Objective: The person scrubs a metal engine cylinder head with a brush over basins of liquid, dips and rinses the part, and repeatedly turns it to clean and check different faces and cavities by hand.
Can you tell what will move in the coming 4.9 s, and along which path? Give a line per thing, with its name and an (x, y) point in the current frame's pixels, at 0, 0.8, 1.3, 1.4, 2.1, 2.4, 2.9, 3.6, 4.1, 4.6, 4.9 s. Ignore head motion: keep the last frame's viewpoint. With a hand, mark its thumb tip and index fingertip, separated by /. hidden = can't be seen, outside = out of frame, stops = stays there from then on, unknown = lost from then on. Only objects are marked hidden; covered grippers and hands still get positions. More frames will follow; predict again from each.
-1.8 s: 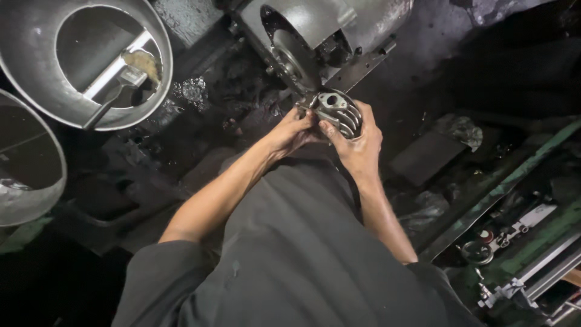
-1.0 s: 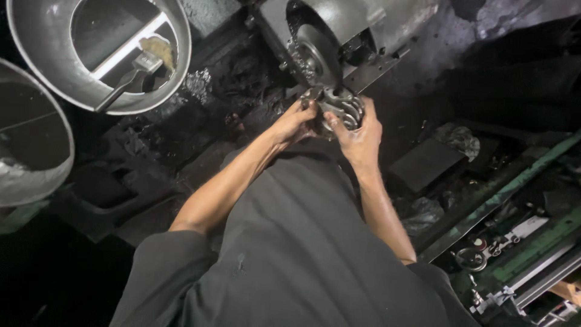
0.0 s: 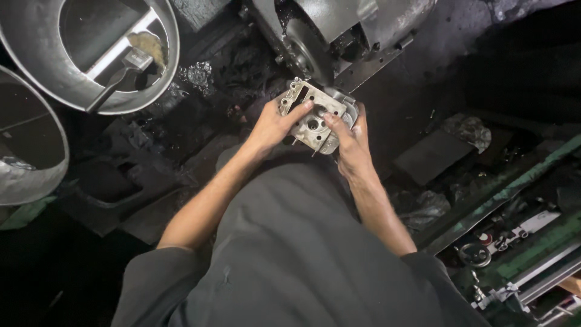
finned metal engine cylinder head: (318, 116) (319, 113) (332, 116) (349, 119) (313, 118) (317, 115) (348, 123) (348, 107) (324, 136) (307, 113) (317, 110)
left hand: (309, 105)/(310, 100) (310, 98)/(310, 101) (326, 104)/(327, 101) (340, 114)/(340, 103) (305, 113)/(305, 106) (310, 103)/(311, 102) (341, 119)/(339, 105) (336, 100)/(343, 96) (323, 132)/(322, 121) (292, 118)/(289, 90) (303, 108)/(304, 90)
right hand: (329, 117)/(338, 100) (325, 112)/(340, 97) (343, 118)/(361, 103) (354, 122)/(375, 107) (320, 121)/(328, 96) (321, 117)/(331, 96) (357, 128)/(366, 106) (345, 106)/(359, 87) (336, 127)/(335, 103) (334, 99)/(315, 96) (344, 97)/(326, 94)

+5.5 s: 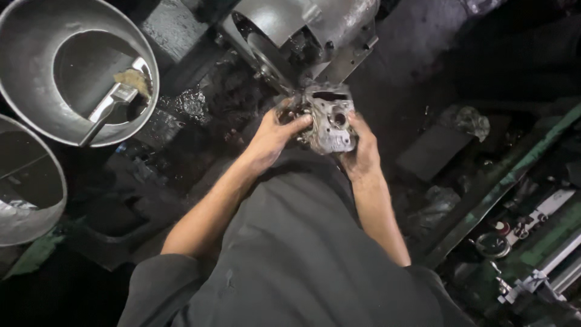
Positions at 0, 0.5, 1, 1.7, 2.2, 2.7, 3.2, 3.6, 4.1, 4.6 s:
finned metal engine cylinder head: (325, 118) (332, 121) (318, 115) (322, 122) (328, 116) (330, 111) (326, 113) (301, 136) (314, 124) (320, 117)
left hand: (308, 117)/(310, 103) (322, 110)/(326, 105) (303, 102)/(318, 100) (311, 104)/(322, 102) (319, 94)/(336, 84) (316, 89)/(338, 80) (313, 92)/(329, 85) (279, 147)/(285, 114) (299, 130)/(296, 108) (304, 116)/(304, 105)
right hand: (351, 115)/(338, 106) (336, 132)/(357, 98) (318, 127)/(333, 92) (319, 132)/(342, 103) (318, 132)/(352, 99) (318, 130)/(352, 91) (320, 131)/(345, 90) (319, 140)/(321, 108) (337, 103)/(313, 101) (337, 93)/(319, 99)

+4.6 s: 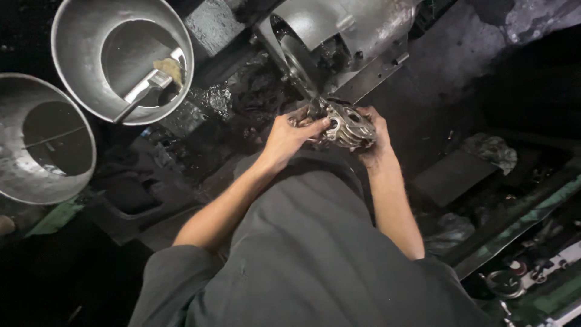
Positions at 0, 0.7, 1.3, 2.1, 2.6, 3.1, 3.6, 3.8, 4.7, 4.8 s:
finned metal engine cylinder head: (340, 125) (343, 118) (345, 114) (371, 129) (314, 131) (306, 121) (333, 126) (339, 127) (307, 113) (314, 113)
left hand: (325, 122)/(326, 111) (327, 118)/(322, 111) (329, 112)/(323, 106) (344, 129)/(350, 110) (298, 140)/(296, 110) (290, 123)/(288, 103) (316, 119)/(320, 106) (322, 118)/(327, 104) (295, 112)/(289, 94) (301, 108)/(296, 94)
right hand: (360, 103)/(342, 108) (358, 95)/(346, 106) (355, 89)/(347, 103) (398, 121)/(391, 93) (340, 111)/(321, 113) (333, 106)/(317, 108) (356, 111)/(339, 116) (362, 114)/(346, 113) (326, 93)/(308, 96) (337, 94)/(318, 96)

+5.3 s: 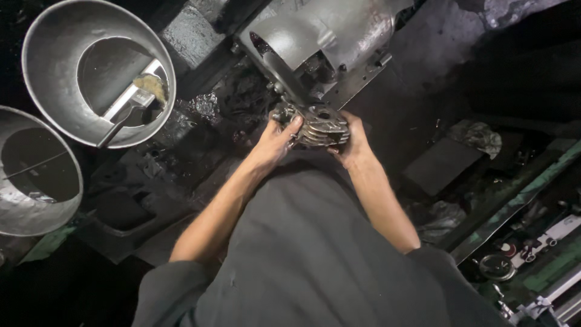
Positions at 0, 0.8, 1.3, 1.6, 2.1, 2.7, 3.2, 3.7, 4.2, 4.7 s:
finned metal engine cylinder head: (313, 124) (308, 123) (361, 140) (332, 151) (295, 132) (305, 125) (310, 123) (291, 124) (325, 133) (337, 166)
left hand: (300, 116)/(298, 106) (290, 112)/(291, 102) (338, 163)/(343, 122) (315, 161)/(321, 123) (276, 142)/(278, 117) (282, 119)/(290, 113) (286, 116)/(297, 114) (265, 127)/(274, 113) (297, 118)/(311, 122) (322, 157)/(332, 142)
right hand: (340, 106)/(319, 111) (331, 103)/(310, 111) (394, 161)/(398, 135) (375, 139)/(364, 122) (323, 115)/(307, 114) (334, 111)/(313, 116) (340, 110)/(319, 118) (319, 109)/(303, 115) (352, 122)/(338, 120) (387, 149)/(381, 129)

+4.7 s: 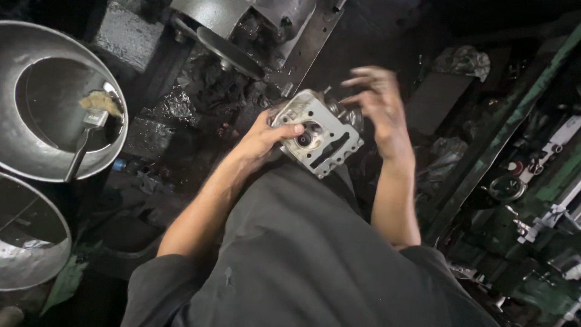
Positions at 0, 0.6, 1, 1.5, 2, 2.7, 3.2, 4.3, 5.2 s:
finned metal engine cylinder head: (318, 133) (260, 107) (265, 99) (285, 100) (256, 102) (318, 96) (306, 86) (304, 99) (308, 83)
left hand: (299, 128)/(307, 109) (243, 122)/(242, 101) (239, 100)/(248, 92) (259, 96)/(267, 88) (227, 106)/(235, 93) (294, 114)/(294, 86) (291, 81)/(304, 64) (288, 93)/(288, 77) (280, 78)/(307, 61)
right hand: (362, 100)/(353, 80) (289, 88)/(270, 85) (293, 80)/(274, 82) (313, 84)/(292, 79) (284, 86)/(267, 78) (344, 107)/(348, 72) (311, 109)/(318, 51) (313, 124)/(331, 62) (311, 102)/(306, 50)

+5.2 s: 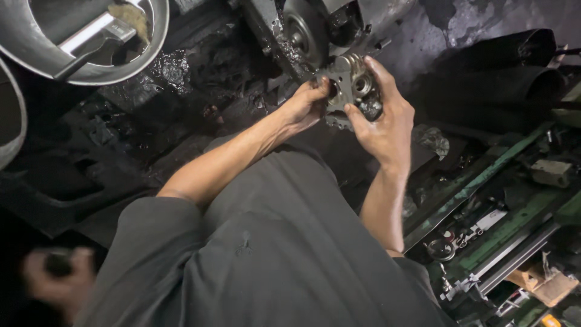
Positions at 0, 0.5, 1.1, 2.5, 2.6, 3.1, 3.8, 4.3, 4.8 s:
finned metal engine cylinder head: (350, 91) (334, 93) (292, 106) (363, 140) (351, 136) (289, 97) (313, 98) (378, 104) (336, 107)
left hand: (326, 77)/(349, 75) (315, 78)/(338, 84) (271, 123)/(267, 99) (335, 115)/(350, 107) (327, 102)/(342, 106) (269, 95)/(274, 83) (284, 83)/(296, 89) (331, 103)/(342, 98) (320, 99)/(325, 102)
right hand: (348, 108)/(371, 60) (333, 99)/(358, 74) (324, 105)/(313, 82) (412, 131)/(404, 103) (383, 126)/(364, 102) (320, 83)/(304, 79) (341, 87)/(321, 82) (404, 127)/(424, 96) (349, 109)/(363, 85)

